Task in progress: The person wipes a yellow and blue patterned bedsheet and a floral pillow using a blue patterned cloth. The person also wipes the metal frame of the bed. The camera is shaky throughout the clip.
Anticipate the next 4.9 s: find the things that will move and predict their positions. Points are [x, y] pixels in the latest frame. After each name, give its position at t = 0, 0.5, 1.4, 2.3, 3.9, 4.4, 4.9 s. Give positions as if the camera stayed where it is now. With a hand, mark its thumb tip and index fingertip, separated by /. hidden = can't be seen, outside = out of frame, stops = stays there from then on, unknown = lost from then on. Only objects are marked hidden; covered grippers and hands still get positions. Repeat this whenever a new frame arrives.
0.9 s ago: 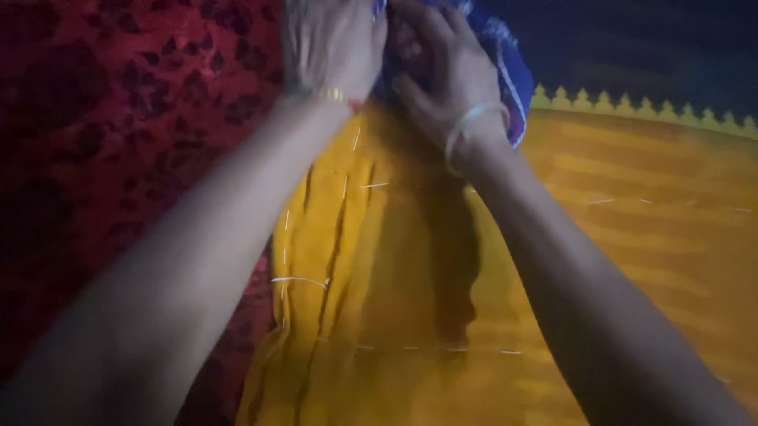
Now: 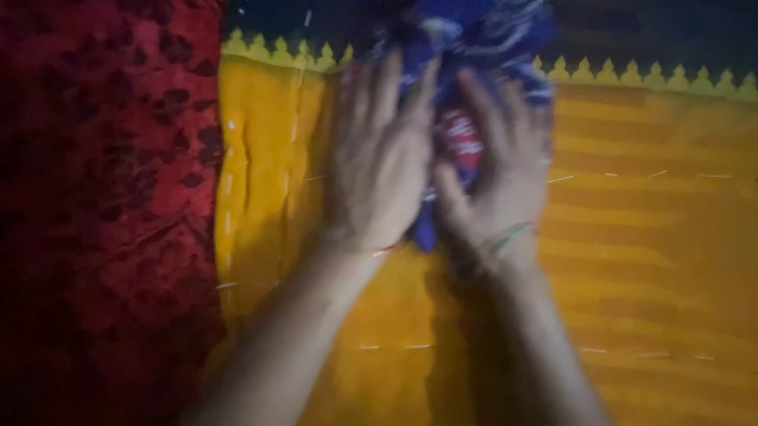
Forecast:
blue patterned cloth: [456, 106] [351, 243] [653, 246] [661, 380] hidden hidden [636, 328]
left hand: [425, 113]/[422, 56] [341, 249]/[331, 199] [616, 253]/[625, 203] [633, 372]/[634, 347] unknown
right hand: [437, 159]/[476, 83] [387, 308]/[364, 242] [639, 299]/[673, 251] outside/[688, 391] unknown

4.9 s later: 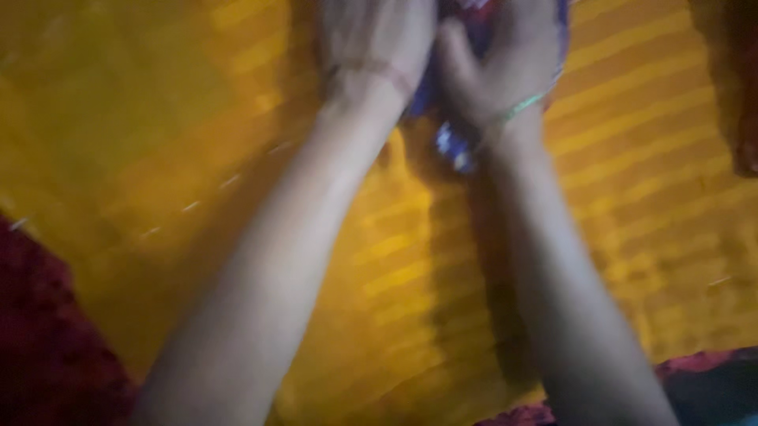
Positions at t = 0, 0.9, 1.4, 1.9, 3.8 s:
blue patterned cloth: [462, 41] [596, 78] [595, 93] [387, 80] [77, 7]
left hand: outside/[404, 15] [533, 5]/outside unknown
right hand: [447, 22]/outside [641, 5]/outside [645, 28]/[683, 6] [381, 110]/[394, 22] [89, 28]/outside

